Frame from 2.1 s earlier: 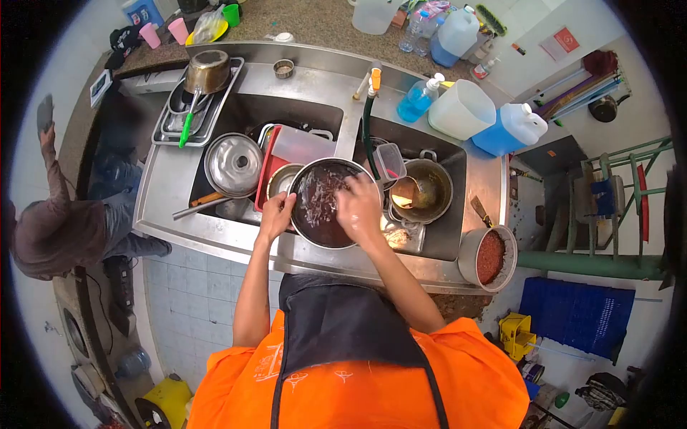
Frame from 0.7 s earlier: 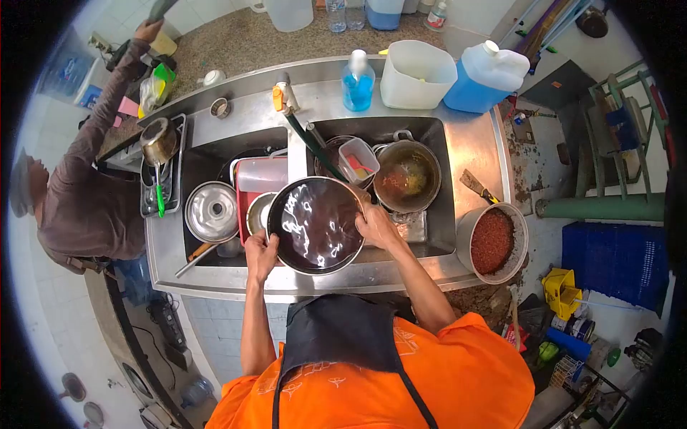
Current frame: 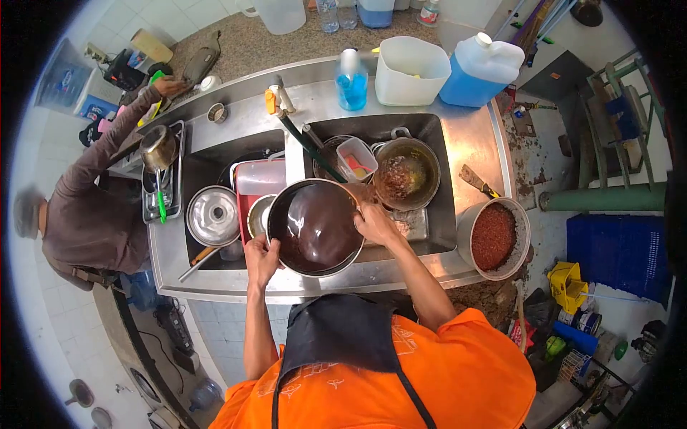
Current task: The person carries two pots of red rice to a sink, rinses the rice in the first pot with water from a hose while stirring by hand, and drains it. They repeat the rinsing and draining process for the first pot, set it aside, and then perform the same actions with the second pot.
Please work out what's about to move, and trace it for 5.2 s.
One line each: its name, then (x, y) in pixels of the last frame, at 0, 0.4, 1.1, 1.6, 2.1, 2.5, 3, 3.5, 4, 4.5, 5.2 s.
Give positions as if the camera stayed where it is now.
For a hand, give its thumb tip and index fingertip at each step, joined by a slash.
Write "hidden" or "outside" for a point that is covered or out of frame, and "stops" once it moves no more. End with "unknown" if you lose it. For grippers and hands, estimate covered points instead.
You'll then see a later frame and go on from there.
metal pot of red rice: (316, 226) (315, 228) (314, 229) (314, 231) (314, 231) (314, 232) (314, 233) (313, 234) (313, 236) (314, 237) (379, 217)
left hand: (276, 241)/(278, 246) (276, 241)/(274, 252) (276, 244)/(276, 253) (276, 245)/(276, 255) (277, 244)/(274, 257) (278, 244)/(274, 257) (279, 245)/(274, 260) (280, 246)/(275, 261) (280, 248)/(275, 263) (284, 249)/(278, 264) (342, 229)/(339, 235)
right hand: (359, 215)/(362, 211) (357, 216)/(362, 210) (355, 218)/(355, 209) (352, 219)/(357, 216) (352, 222)/(357, 217) (351, 224)/(354, 217) (352, 227)/(355, 221) (353, 229)/(356, 223) (350, 230)/(355, 226) (351, 230)/(355, 226) (411, 208)/(422, 201)

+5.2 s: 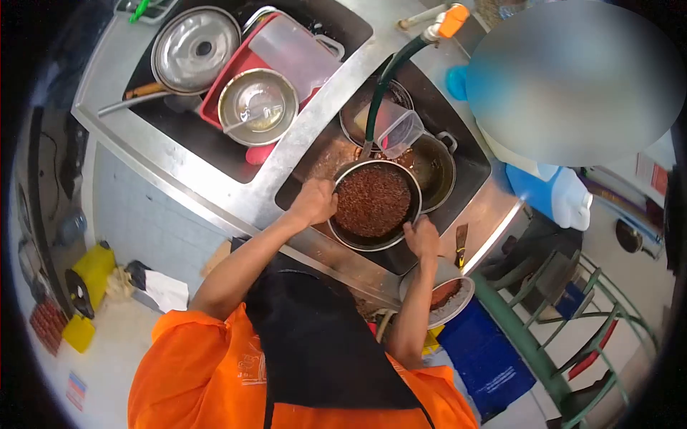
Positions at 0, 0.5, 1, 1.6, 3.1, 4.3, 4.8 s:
metal pot of red rice: (374, 204) (347, 185) (342, 174) stops
left hand: (337, 194)/(327, 194) (312, 174)/(307, 173) (321, 173)/(318, 170) (339, 148)/(343, 150) (332, 151)/(313, 155) (328, 148)/(323, 155) (336, 157)/(321, 153)
right hand: (408, 224)/(420, 225) (377, 199)/(385, 196) (392, 130)/(399, 121) (365, 132)/(360, 122) (353, 164)/(362, 157) (347, 149)/(346, 154) (347, 162)/(349, 159)

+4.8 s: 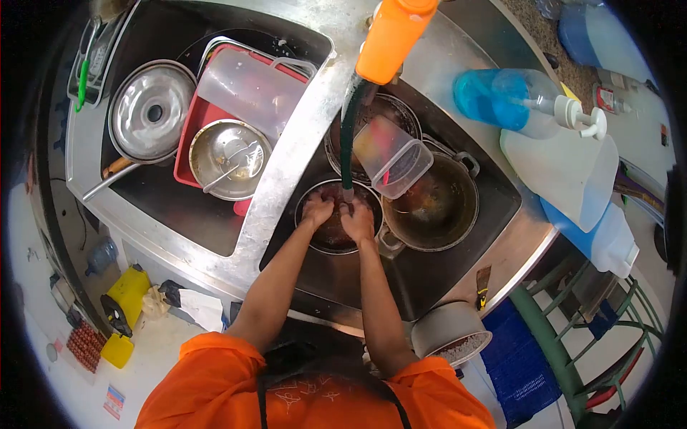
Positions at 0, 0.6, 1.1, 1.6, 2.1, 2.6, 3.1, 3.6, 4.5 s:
left hand: (332, 197)/(319, 190) (327, 183)/(329, 192) (330, 206)/(326, 207) (329, 200)/(315, 199) (316, 203)/(323, 207) (329, 199)/(340, 199) (321, 185)/(347, 188) (339, 192)/(349, 199) (327, 209)/(326, 209)
right hand: (343, 206)/(347, 198) (360, 198)/(351, 201) (339, 203)/(346, 204) (353, 205)/(361, 198) (352, 184)/(341, 183) (343, 193)/(333, 184) (359, 205)/(339, 196) (358, 196)/(344, 190) (354, 202)/(339, 202)

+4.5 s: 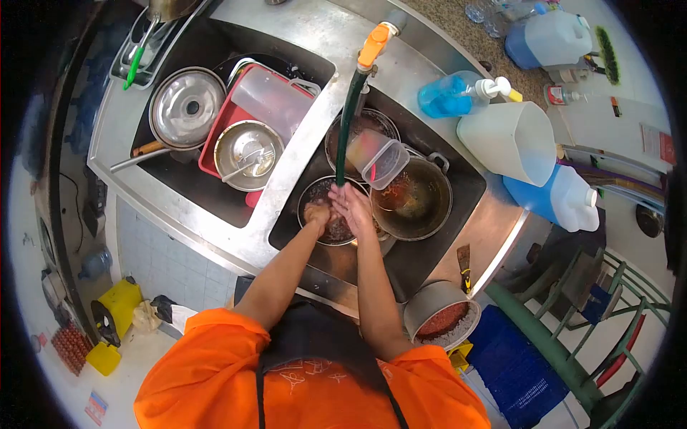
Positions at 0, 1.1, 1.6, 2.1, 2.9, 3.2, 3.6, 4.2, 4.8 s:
metal pot of red rice: (334, 210) (363, 242) (301, 243) (248, 217) (284, 238) (287, 251) (290, 266) (261, 206) (246, 219)
left hand: (325, 201)/(324, 203) (318, 231)/(315, 224) (243, 227)/(234, 219) (199, 202)/(194, 195) (275, 247)/(280, 228) (304, 289)/(314, 274) (292, 281)/(299, 266) (207, 196)/(206, 190) (199, 203)/(195, 197)
right hand: (349, 184)/(337, 186) (403, 255)/(412, 253) (360, 259)/(370, 261) (303, 237)/(315, 240) (225, 215)/(241, 199) (292, 304)/(307, 298) (261, 227)/(273, 216) (253, 205)/(261, 190) (244, 221)/(262, 196)

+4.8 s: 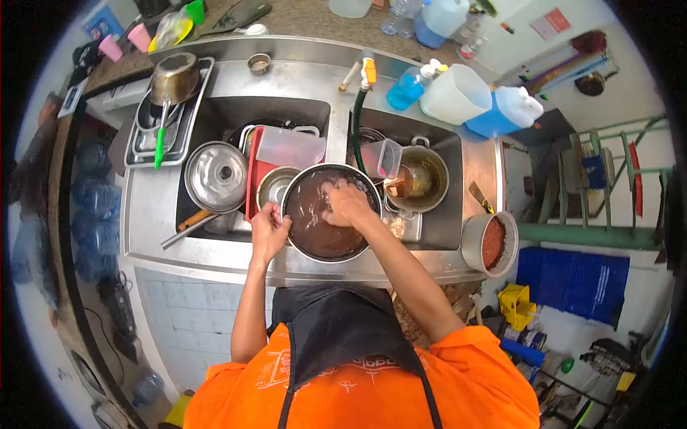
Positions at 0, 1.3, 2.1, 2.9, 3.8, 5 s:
metal pot of red rice: (331, 212) (334, 212) (345, 214) (359, 215) (366, 216) (378, 221)
left hand: (286, 218)/(280, 216) (294, 203)/(286, 215) (305, 213)/(306, 216) (320, 214)/(317, 225) (331, 220)/(328, 222) (348, 229)/(343, 239)
right hand: (328, 217)/(332, 196) (382, 197)/(373, 201) (397, 202)/(388, 202) (397, 208)/(387, 204) (401, 211)/(392, 208) (401, 221)/(391, 218)

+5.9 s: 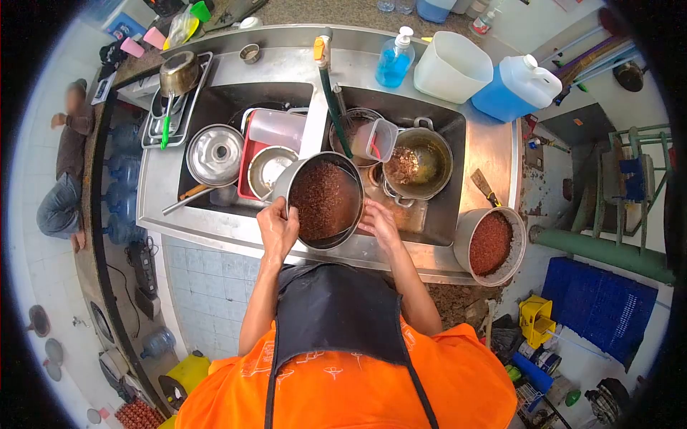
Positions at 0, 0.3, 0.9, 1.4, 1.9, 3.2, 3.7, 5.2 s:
metal pot of red rice: (322, 201) (322, 200) (321, 202) (321, 202) (321, 203) (291, 206) (293, 205) (147, 184)
left hand: (290, 208)/(283, 218) (291, 209)/(283, 218) (292, 211)/(284, 220) (293, 211)/(285, 222) (296, 212)/(288, 222) (252, 206)/(257, 214) (269, 224)/(268, 220) (153, 203)/(155, 196)
right hand: (369, 208)/(362, 201) (369, 207)/(363, 201) (368, 207)/(363, 201) (368, 206)/(362, 200) (367, 207)/(362, 200) (335, 211)/(338, 205) (327, 218)/(331, 219) (439, 258)/(430, 261)

